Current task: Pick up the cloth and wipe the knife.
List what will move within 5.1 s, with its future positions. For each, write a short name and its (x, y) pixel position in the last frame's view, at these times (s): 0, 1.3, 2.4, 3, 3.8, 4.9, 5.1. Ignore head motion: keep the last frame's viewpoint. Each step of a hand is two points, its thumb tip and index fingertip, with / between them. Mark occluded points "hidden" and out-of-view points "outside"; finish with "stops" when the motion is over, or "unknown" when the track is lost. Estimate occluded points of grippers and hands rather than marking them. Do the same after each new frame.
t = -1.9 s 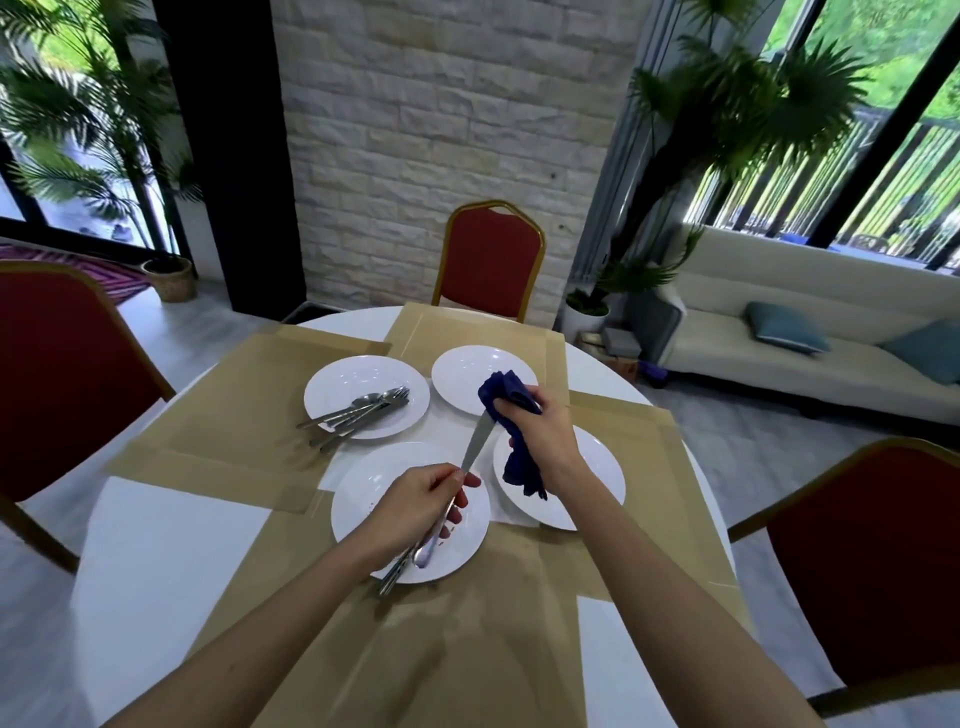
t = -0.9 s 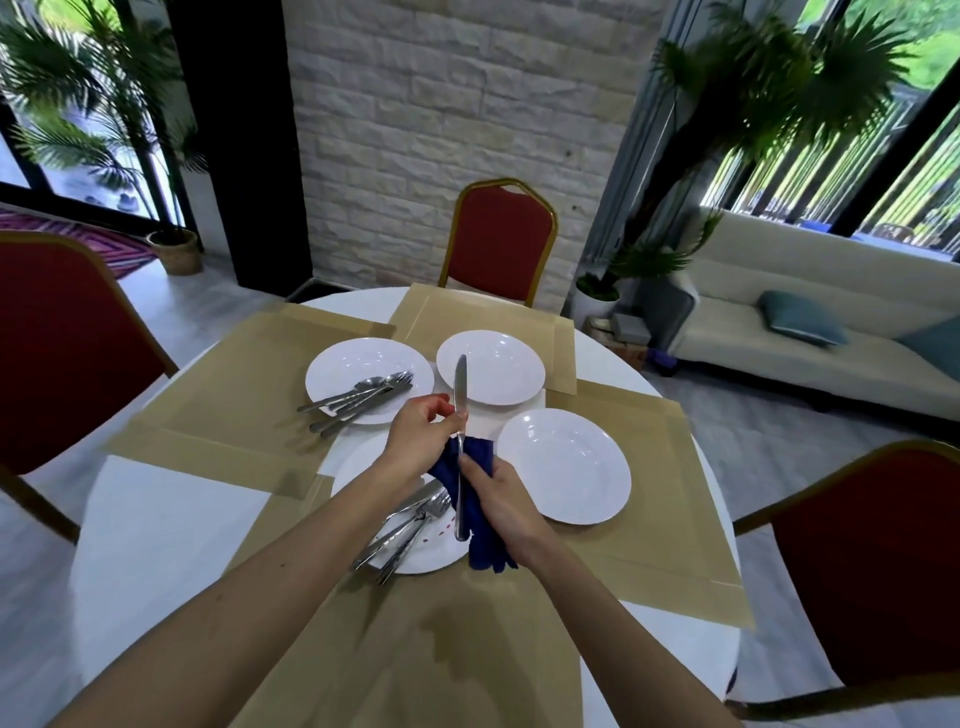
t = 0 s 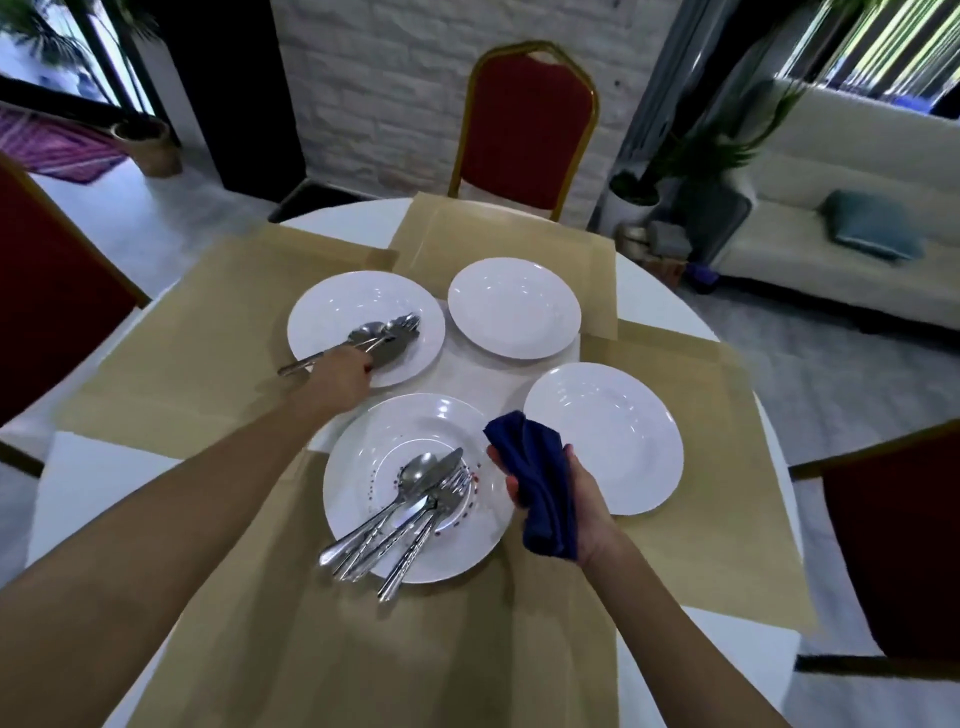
dark blue cloth: (537, 480) (527, 517) (537, 447) (552, 464) (508, 581) (498, 455) (500, 455)
silver table knife: (406, 510) (397, 495) (482, 504) (474, 553) (465, 464) (370, 354) (371, 351)
left hand: (370, 371)/(365, 378) (368, 505)/(365, 502) (468, 499)/(474, 545) (503, 491)/(509, 514) (456, 421)/(470, 422) (376, 358)/(371, 360) (379, 365)/(373, 358)
right hand: (541, 438)/(493, 445) (522, 467)/(493, 491) (531, 455)/(541, 408) (555, 409)/(559, 396) (482, 531)/(479, 520) (492, 412)/(466, 430) (497, 413)/(469, 430)

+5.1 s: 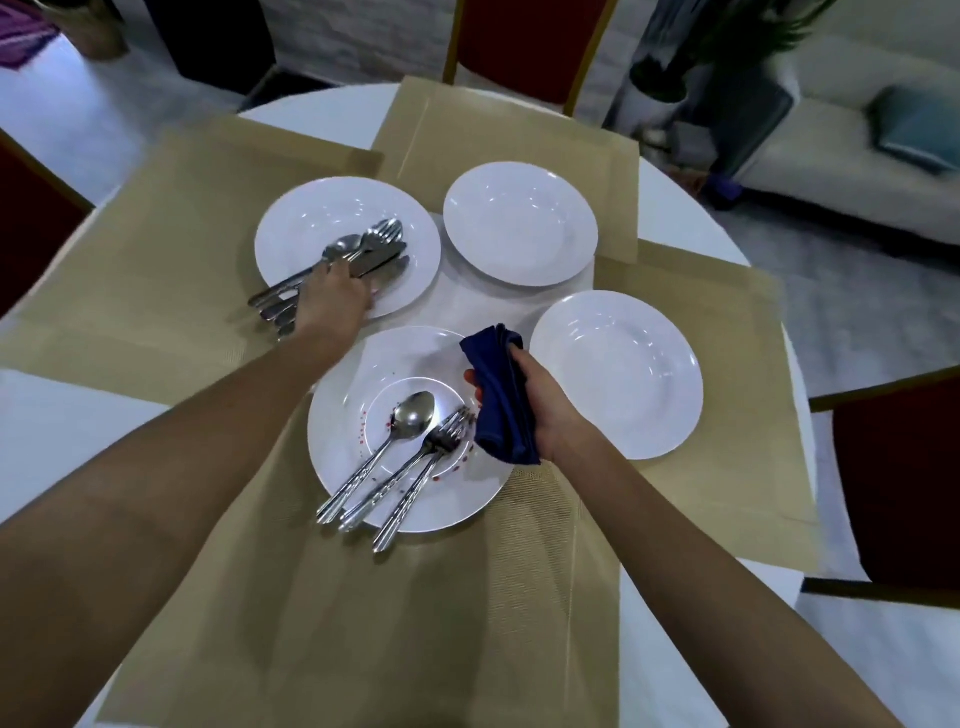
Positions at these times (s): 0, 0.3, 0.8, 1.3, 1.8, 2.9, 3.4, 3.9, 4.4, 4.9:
dark blue cloth: (502, 395) (503, 408) (501, 425) (589, 338) (633, 412) (502, 537) (507, 526) (530, 450) (519, 438) (524, 453)
silver spoon: (378, 455) (378, 455) (406, 445) (480, 464) (473, 464) (468, 466) (416, 406) (333, 332) (339, 302) hidden
left hand: (363, 290)/(356, 282) (392, 418)/(373, 421) (403, 446)/(394, 447) (471, 462)/(452, 499) (461, 455)/(459, 502) (449, 384)/(462, 407) (415, 331)/(437, 382) (346, 309)/(368, 349) (320, 328)/(312, 301) (393, 478)/(384, 460)
right hand: (500, 348)/(468, 367) (510, 366)/(473, 381) (500, 398)/(484, 380) (580, 338)/(587, 319) (708, 309)/(609, 383) (473, 472)/(494, 482) (458, 476)/(487, 463) (513, 391)/(479, 409) (515, 391)/(483, 405) (529, 407)/(493, 417)

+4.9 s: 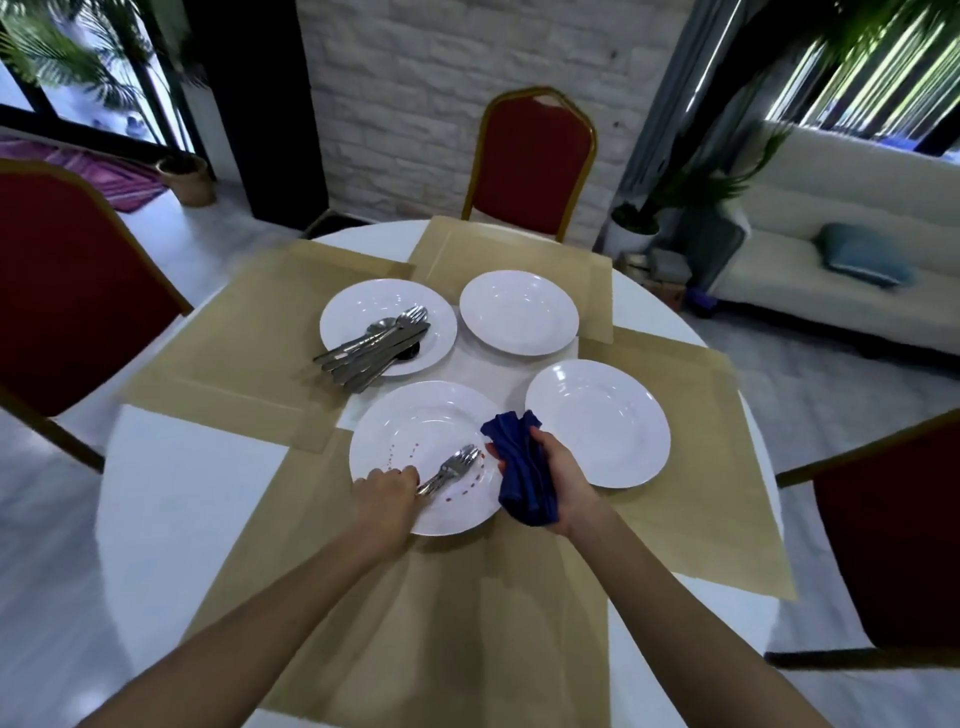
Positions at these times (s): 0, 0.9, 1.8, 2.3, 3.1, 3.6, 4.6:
dark blue cloth: (521, 467) (505, 455) (518, 479) (538, 386) (546, 479) (495, 516) (498, 436)
silver fork: (423, 488) (418, 448) (394, 467) (471, 457) (465, 471) (474, 472) (377, 333)
left hand: (415, 495)/(407, 482) (418, 453)/(413, 460) (401, 462)/(380, 477) (473, 450)/(465, 471) (465, 437)/(473, 426) (454, 411)/(469, 416) (393, 360)/(381, 368)
right hand: (524, 429)/(496, 438) (505, 421)/(500, 406) (519, 439)/(511, 427) (538, 388)/(537, 375) (551, 441)/(535, 454) (473, 469)/(481, 475) (500, 392)/(460, 406)

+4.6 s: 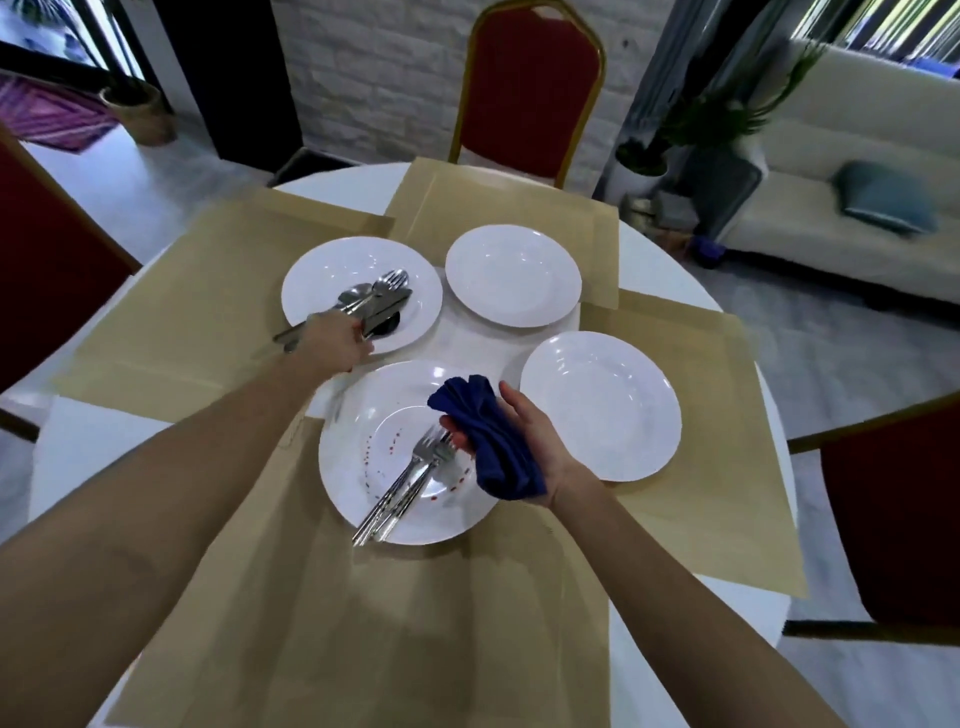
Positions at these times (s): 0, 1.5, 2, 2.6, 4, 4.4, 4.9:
dark blue cloth: (489, 437) (516, 409) (519, 450) (498, 519) (503, 444) (510, 440) (475, 435)
silver fork: hidden (424, 457) (430, 493) (463, 476) (365, 301) hidden hidden
silver fork: hidden hidden hidden (421, 486) (421, 486) (431, 485) (433, 461)
left hand: (369, 342)/(354, 352) (415, 459)/(421, 487) (433, 480)/(454, 459) (461, 426)/(447, 439) (363, 311)/(362, 291) (427, 494)/(405, 484) (419, 466)/(421, 482)
right hand: (491, 386)/(445, 402) (520, 389)/(519, 380) (526, 405)/(502, 420) (475, 470)/(469, 466) (503, 406)/(474, 410) (521, 401)/(483, 412) (464, 423)/(456, 407)

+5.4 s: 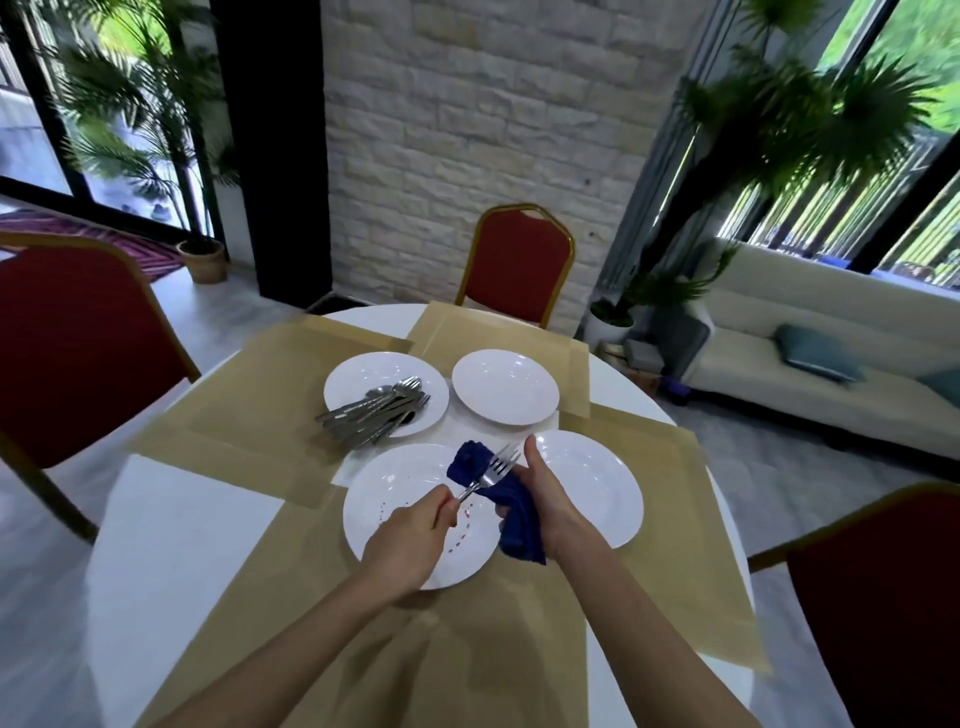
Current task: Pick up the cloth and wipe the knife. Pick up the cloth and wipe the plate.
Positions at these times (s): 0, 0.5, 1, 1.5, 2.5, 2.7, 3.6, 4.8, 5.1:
dark blue cloth: (507, 506) (533, 497) (497, 529) (480, 562) (481, 489) (480, 479) (496, 495) (472, 396) (484, 462)
silver fork: (466, 494) (437, 518) (472, 485) (447, 486) (389, 393) (385, 395) hidden hidden hidden
white plate with red specks: (422, 515) (422, 515) (422, 515) (422, 515) (422, 515) (422, 515) (407, 533) (480, 442) (447, 411)
left hand: (452, 494)/(451, 523) (449, 488)/(458, 490) (471, 438)/(489, 437) (445, 449)/(447, 447) (396, 409)/(391, 403) (380, 414)/(384, 401) (353, 539)/(351, 507) (391, 384)/(435, 390) (359, 345)/(405, 352)
right hand: (528, 438)/(482, 471) (538, 461)/(520, 471) (495, 473)/(465, 498) (444, 524)/(436, 520) (472, 462)/(458, 470) (473, 456)/(461, 461) (486, 481)/(488, 467) (473, 422)/(467, 372) (515, 484)/(489, 444)

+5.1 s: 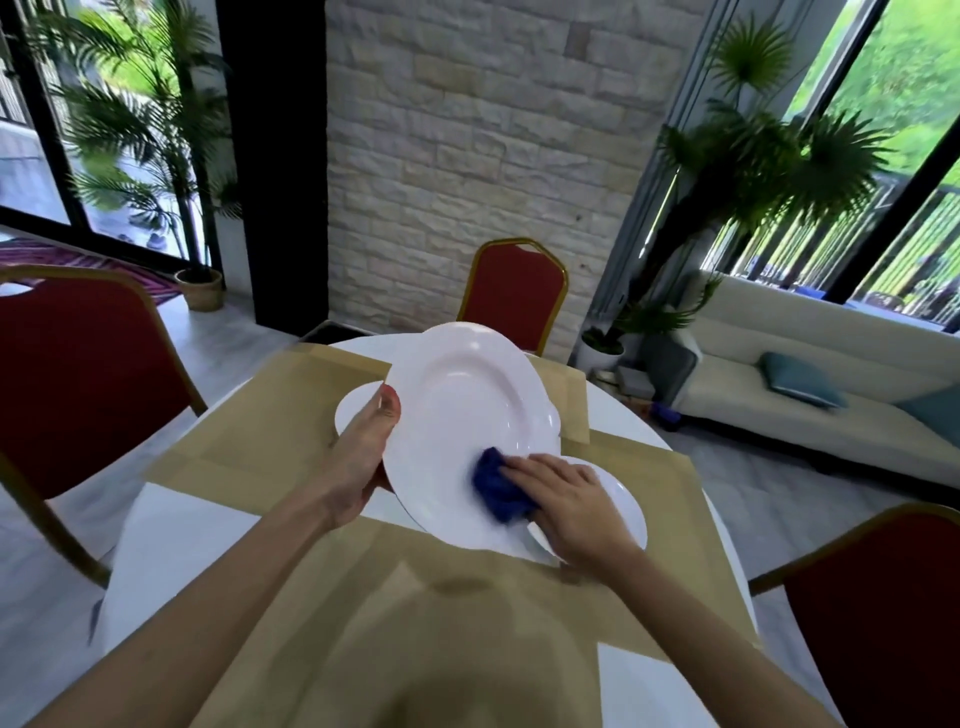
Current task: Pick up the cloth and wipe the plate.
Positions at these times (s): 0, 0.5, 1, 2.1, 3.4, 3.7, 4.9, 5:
dark blue cloth: (501, 485) (552, 391) (554, 404) (651, 383) (540, 588) (515, 614) (664, 727) (649, 709)
white plate with red specks: (470, 437) (502, 448) (517, 438) (528, 413) (457, 527) (431, 541) (425, 547) (426, 548)
left hand: (394, 376)/(432, 381) (430, 393)/(463, 385) (448, 387)/(484, 387) (448, 397)/(473, 380) (416, 551)/(382, 508) (401, 565)/(378, 531) (377, 582)/(370, 545) (378, 582)/(365, 539)
right hand: (531, 505)/(505, 468) (547, 440)/(570, 383) (546, 435)/(554, 391) (645, 381)/(632, 379) (510, 559)/(511, 552) (477, 573)/(489, 576) (580, 629)/(623, 612) (536, 588)/(567, 561)

